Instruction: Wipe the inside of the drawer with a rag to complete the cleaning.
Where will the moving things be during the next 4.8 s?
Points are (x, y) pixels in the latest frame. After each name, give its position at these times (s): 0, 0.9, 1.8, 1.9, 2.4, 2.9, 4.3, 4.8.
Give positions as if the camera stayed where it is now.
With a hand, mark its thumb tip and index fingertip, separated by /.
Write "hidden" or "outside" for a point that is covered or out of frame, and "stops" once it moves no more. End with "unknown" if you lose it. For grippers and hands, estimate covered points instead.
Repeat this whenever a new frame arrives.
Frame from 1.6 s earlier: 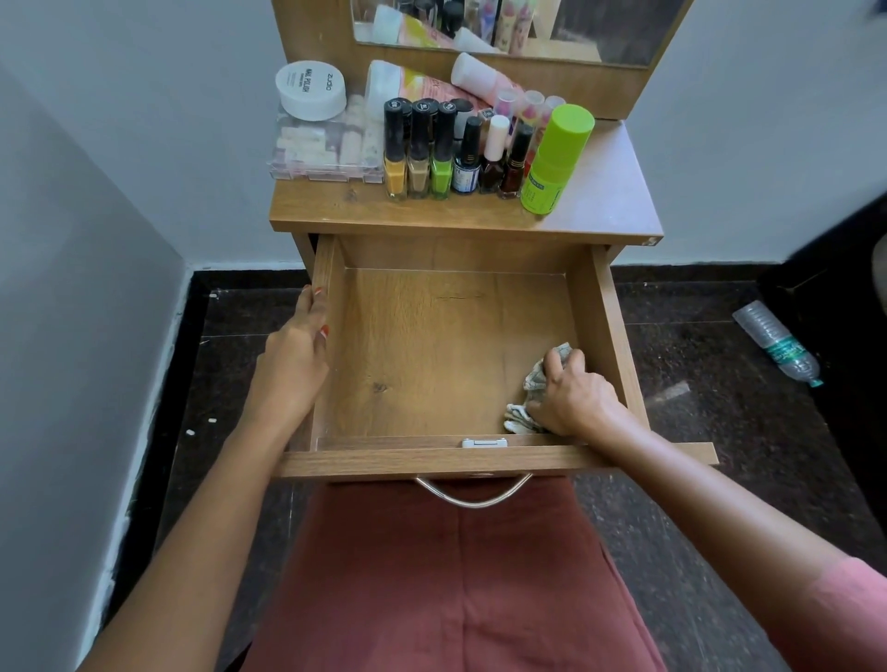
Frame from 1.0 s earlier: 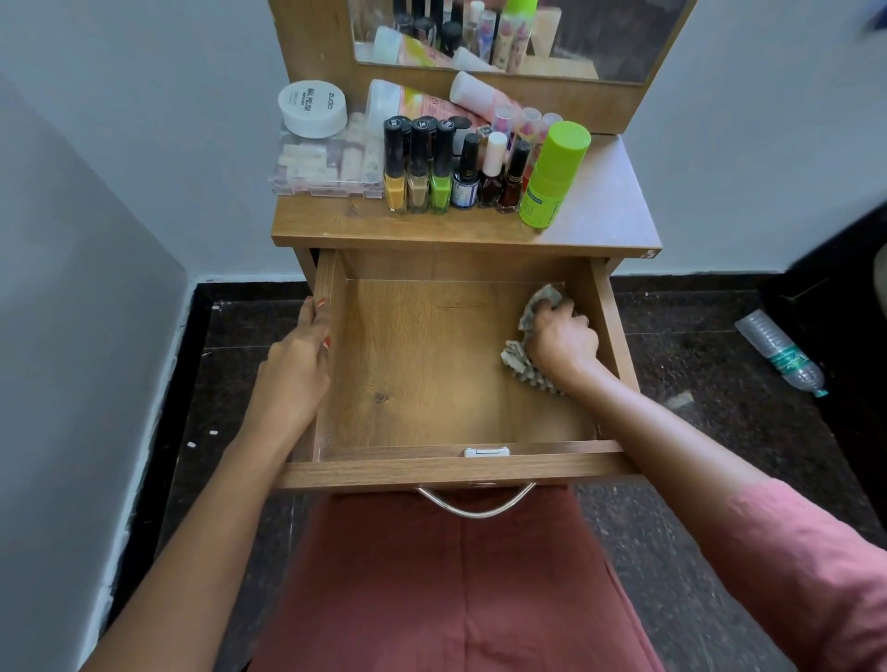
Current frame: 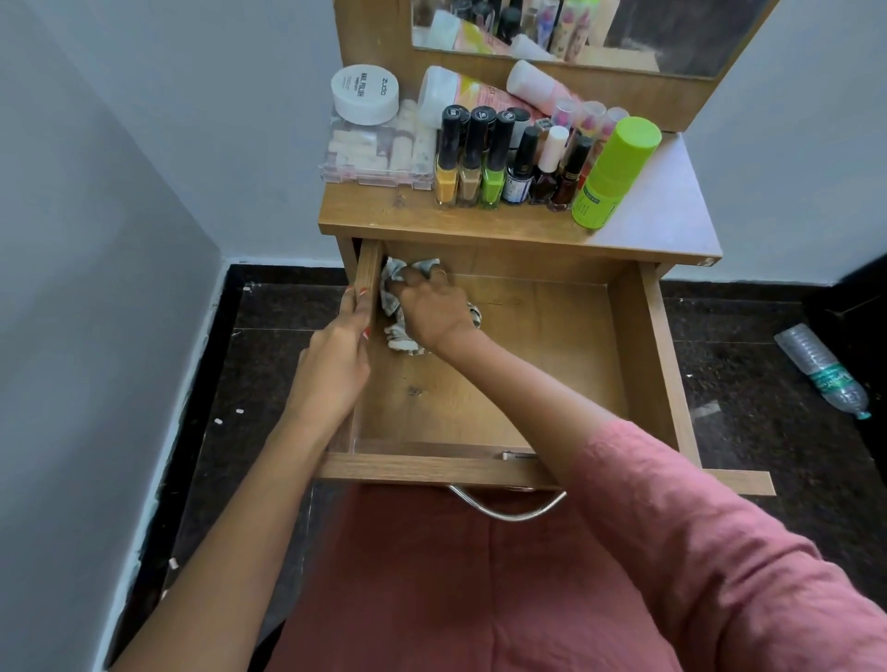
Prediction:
checkered rag: (405, 305) (550, 350) (564, 366) (582, 373) (546, 391) (555, 390) outside (883, 114)
left hand: (361, 334)/(374, 286) (359, 331)/(368, 287) (362, 331)/(371, 284) (362, 330)/(371, 285) (367, 312)/(385, 279) (517, 355)/(504, 364) (656, 270)/(685, 253) (705, 108)/(721, 112)
right hand: (413, 302)/(391, 278) (551, 353)/(519, 326) (562, 356)/(539, 321) (574, 355)/(574, 320) (538, 346)/(554, 325) (539, 370)/(567, 369) (732, 279)/(752, 276) (762, 123)/(772, 118)

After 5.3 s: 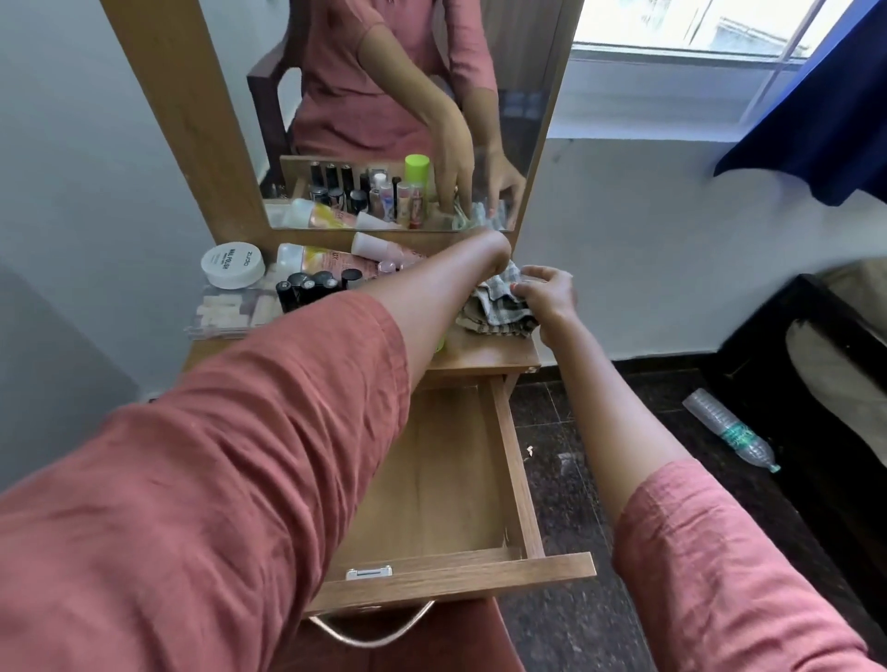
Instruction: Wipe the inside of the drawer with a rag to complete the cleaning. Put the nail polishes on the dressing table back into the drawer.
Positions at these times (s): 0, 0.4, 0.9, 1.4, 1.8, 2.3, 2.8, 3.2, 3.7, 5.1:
lime green bottle: (427, 310) (427, 310) (427, 310) (427, 310) (427, 310) (428, 315) (431, 316) (450, 323) (467, 347) (462, 417)
dark red nail polish with black cap: (401, 314) (401, 314) (401, 314) (401, 314) (401, 314) (401, 314) (401, 314) (401, 314) (402, 314) (416, 434)
left hand: (477, 265)/(470, 264) (467, 265)/(459, 264) (473, 261)/(489, 262) (398, 301)/(412, 300) (320, 296)/(334, 287) (346, 293)/(367, 275) (337, 265)/(344, 245) (303, 289)/(298, 264) (408, 294)/(414, 269) (409, 428)/(409, 420)
right hand: (512, 288)/(521, 271) (513, 292)/(523, 283) (538, 283)/(535, 275) (440, 318)/(440, 309) (440, 317)/(450, 302) (416, 309)/(434, 262) (423, 307)/(439, 265) (442, 312)/(458, 271) (463, 336)/(476, 293) (458, 418)/(468, 382)

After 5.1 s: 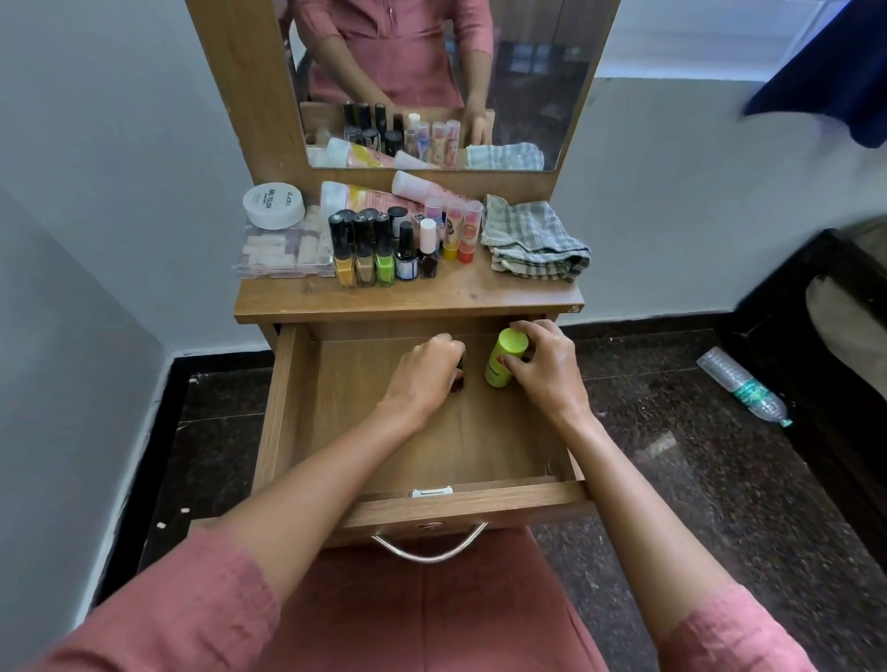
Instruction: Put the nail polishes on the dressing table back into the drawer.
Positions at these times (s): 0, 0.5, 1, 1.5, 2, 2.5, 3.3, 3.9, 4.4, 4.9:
lime green bottle: (506, 356) (511, 354) (513, 339) (511, 331) (509, 327) (509, 325) (508, 334) stops
dark red nail polish with black cap: (459, 374) (465, 367) (467, 358) (481, 338) stops
left hand: (456, 366)/(454, 359) (464, 366)/(462, 354) (472, 371)/(468, 356) (477, 354)/(476, 341) (465, 350)/(474, 344) (465, 349)/(472, 344) (467, 365)/(470, 356) (460, 358)/(466, 346) (408, 214)/(403, 185) (404, 221)/(404, 213)
right hand: (503, 356)/(511, 322) (509, 359)/(520, 323) (510, 345)/(535, 331) (513, 335)/(546, 326) (503, 328)/(555, 315) (506, 334)/(554, 320) (515, 354)/(553, 340) (533, 347)/(553, 336) (441, 224)/(441, 195) (436, 231)/(422, 212)

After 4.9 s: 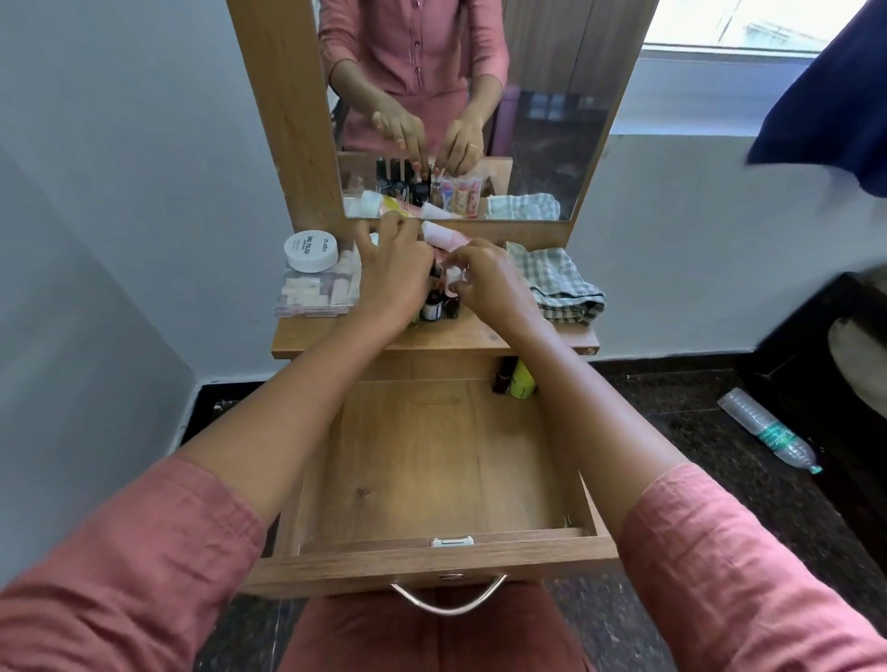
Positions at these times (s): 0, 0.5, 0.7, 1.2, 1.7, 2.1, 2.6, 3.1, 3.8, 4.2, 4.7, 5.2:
dark nail polish with white cap: (452, 294) (486, 324) (496, 374) (482, 407) (479, 402) (481, 387) (488, 373) stops
clear labeled nail polish with black cap: (432, 296) (451, 318) (458, 384) (455, 416) (456, 409) (459, 388) (470, 375) stops
green nail polish with black cap: (410, 294) (410, 294) (410, 294) (410, 294) (410, 294) (410, 294) (410, 294) (410, 294) (410, 294) (410, 294) (429, 308) (463, 402)
beige nail polish with black cap: (391, 294) (391, 294) (391, 294) (391, 294) (391, 294) (391, 294) (391, 294) (391, 294) (392, 296) (392, 297) (405, 309) (428, 408)
left hand: (430, 269)/(430, 261) (461, 298)/(448, 279) (472, 359)/(466, 340) (456, 405)/(452, 406) (459, 422)/(455, 411) (459, 395)/(458, 395) (466, 389)/(465, 382) (461, 388)/(464, 378) (398, 273)/(399, 259) (392, 262)/(394, 244) (411, 273)/(412, 253) (437, 386)/(439, 367)
right hand: (460, 278)/(447, 260) (493, 314)/(490, 291) (517, 359)/(500, 342) (496, 402)/(489, 398) (476, 420)/(486, 419) (476, 402)/(484, 410) (493, 390)/(490, 403) (489, 388)/(488, 403) (424, 281)/(426, 269) (411, 272)/(407, 255) (438, 284)/(438, 276) (470, 386)/(465, 364)

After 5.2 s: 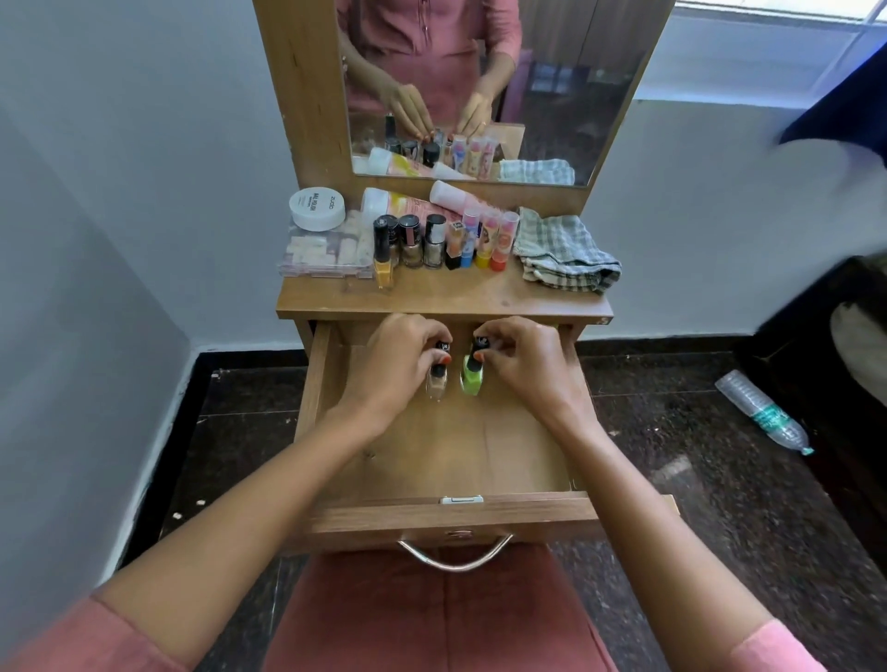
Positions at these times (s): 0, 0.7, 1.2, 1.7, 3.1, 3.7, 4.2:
green nail polish with black cap: (474, 367) (463, 372) (463, 360) (463, 346) stops
beige nail polish with black cap: (438, 371) (445, 374) (446, 362) (448, 346) stops
yellow nail polish with black cap: (383, 254) (383, 254) (383, 254) (383, 254) (385, 255) (393, 271) (418, 365)
lip balm with red base: (503, 241) (503, 241) (503, 241) (503, 241) (504, 242) (514, 253) (534, 346)
left hand: (449, 349)/(450, 330) (447, 365)/(447, 342) (441, 380)/(440, 369) (432, 363)/(442, 350) (391, 230)/(391, 207) (391, 237)/(397, 214) (420, 339)/(428, 318)
right hand: (482, 351)/(477, 328) (470, 368)/(468, 351) (467, 379)/(466, 378) (473, 364)/(466, 369) (505, 228)/(511, 204) (521, 236)/(526, 210) (544, 335)/(538, 317)

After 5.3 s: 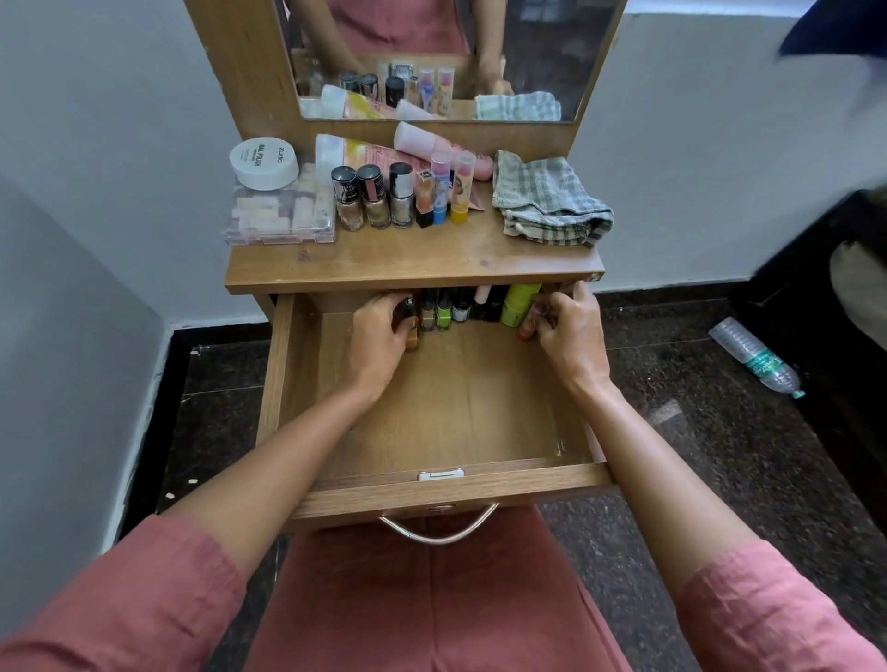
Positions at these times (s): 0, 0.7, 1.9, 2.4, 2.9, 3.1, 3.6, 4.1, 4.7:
lip balm with yellow base: (462, 188) (462, 188) (462, 188) (462, 188) (461, 192) (461, 192) (489, 203) (510, 300) (513, 325)
lip balm with blue base: (441, 188) (441, 188) (441, 188) (441, 188) (442, 194) (442, 195) (461, 192) (476, 298) (479, 323)
left hand: (412, 317)/(407, 289) (412, 322)/(409, 305) (399, 338)/(403, 319) (429, 202)/(436, 187) (446, 150)/(442, 126) (443, 149)/(440, 141) (463, 157)/(459, 150) (485, 282)/(485, 271) (483, 320)/(486, 305)
right hand: (539, 322)/(537, 316) (541, 322)/(544, 312) (540, 321)/(546, 307) (511, 216)/(515, 206) (473, 169)/(465, 142) (477, 167)/(465, 146) (505, 172)/(501, 149) (520, 277)/(516, 258) (518, 320)/(516, 307)

